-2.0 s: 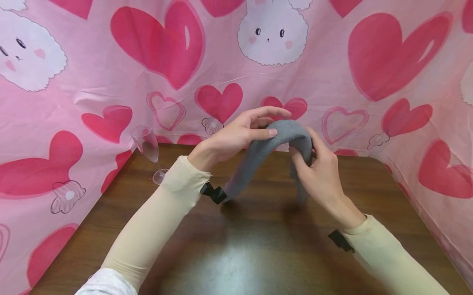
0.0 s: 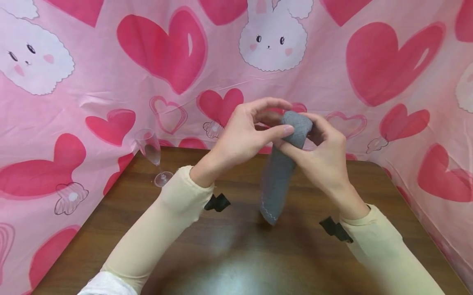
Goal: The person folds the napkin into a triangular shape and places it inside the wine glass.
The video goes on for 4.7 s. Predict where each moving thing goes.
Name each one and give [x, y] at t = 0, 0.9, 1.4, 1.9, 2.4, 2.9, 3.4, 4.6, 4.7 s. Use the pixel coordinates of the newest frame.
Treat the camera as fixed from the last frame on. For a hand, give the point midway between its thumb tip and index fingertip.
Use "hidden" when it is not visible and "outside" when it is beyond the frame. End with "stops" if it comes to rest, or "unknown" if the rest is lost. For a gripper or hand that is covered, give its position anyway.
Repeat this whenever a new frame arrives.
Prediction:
clear wine glass: [154, 158] [154, 158] [154, 158] [154, 158] [154, 158] [154, 158] [154, 158] [161, 159] [164, 160]
left hand: [295, 118] [294, 127] [286, 117] [284, 119] [264, 145] [221, 173] [163, 172] [165, 165] [168, 166]
right hand: [286, 129] [280, 135] [269, 162] [269, 166] [272, 163] [277, 165] stops

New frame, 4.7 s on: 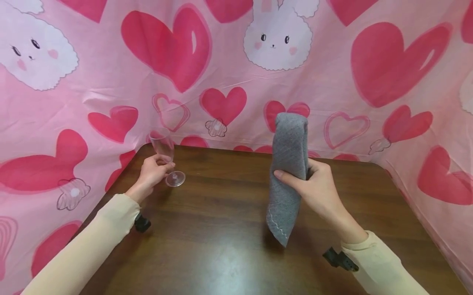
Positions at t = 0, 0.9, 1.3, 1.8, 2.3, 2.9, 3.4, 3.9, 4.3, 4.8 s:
gray cloth napkin: [288, 172] [293, 175] [295, 176] [297, 176] [300, 176] [303, 176] [305, 176] [301, 178] [301, 181] [306, 180]
clear wine glass: [167, 158] [206, 164] [222, 167] [237, 174] [248, 185] [257, 188] stops
left hand: [170, 164] [208, 173] [224, 177] [238, 184] [248, 197] [256, 200] [246, 182] [274, 129] [305, 148] [311, 146]
right hand: [280, 168] [285, 171] [287, 172] [289, 172] [293, 172] [296, 172] [297, 172] [293, 173] [291, 177] [297, 174]

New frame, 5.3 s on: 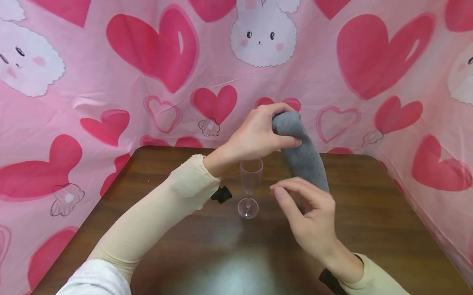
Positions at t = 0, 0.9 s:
gray cloth napkin: [305, 160] [311, 146]
left hand: [301, 130] [301, 115]
right hand: [280, 187] [291, 157]

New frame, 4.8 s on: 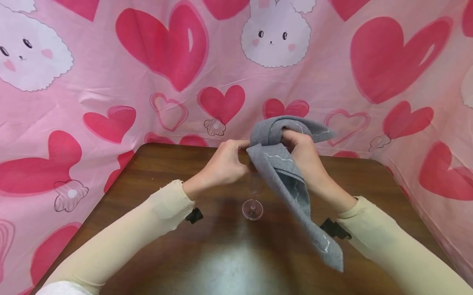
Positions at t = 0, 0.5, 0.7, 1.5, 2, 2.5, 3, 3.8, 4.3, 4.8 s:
gray cloth napkin: [278, 158] [276, 160] [276, 161] [271, 170] [268, 172] [265, 173] [274, 167] [266, 172] stops
left hand: [258, 157] [258, 160] [259, 159] [257, 162] [257, 164] [264, 164] [263, 149] [260, 163] [260, 165] [253, 165]
right hand: [267, 147] [266, 148] [265, 149] [265, 157] [264, 161] [269, 163] [276, 163] [273, 168] [265, 164] [268, 152]

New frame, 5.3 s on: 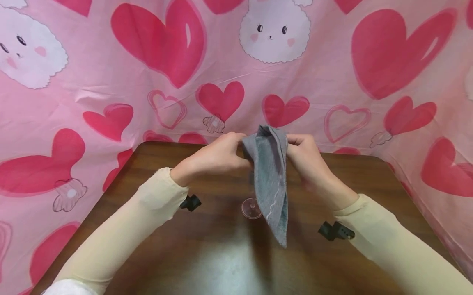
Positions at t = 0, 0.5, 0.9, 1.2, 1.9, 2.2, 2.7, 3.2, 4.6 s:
left hand: [256, 162] [260, 168] [257, 171] [258, 170] [258, 164] [256, 167] [259, 167] [260, 174] [254, 189]
right hand: [272, 144] [271, 150] [270, 155] [269, 153] [269, 157] [270, 161] [268, 157] [268, 158] [268, 183]

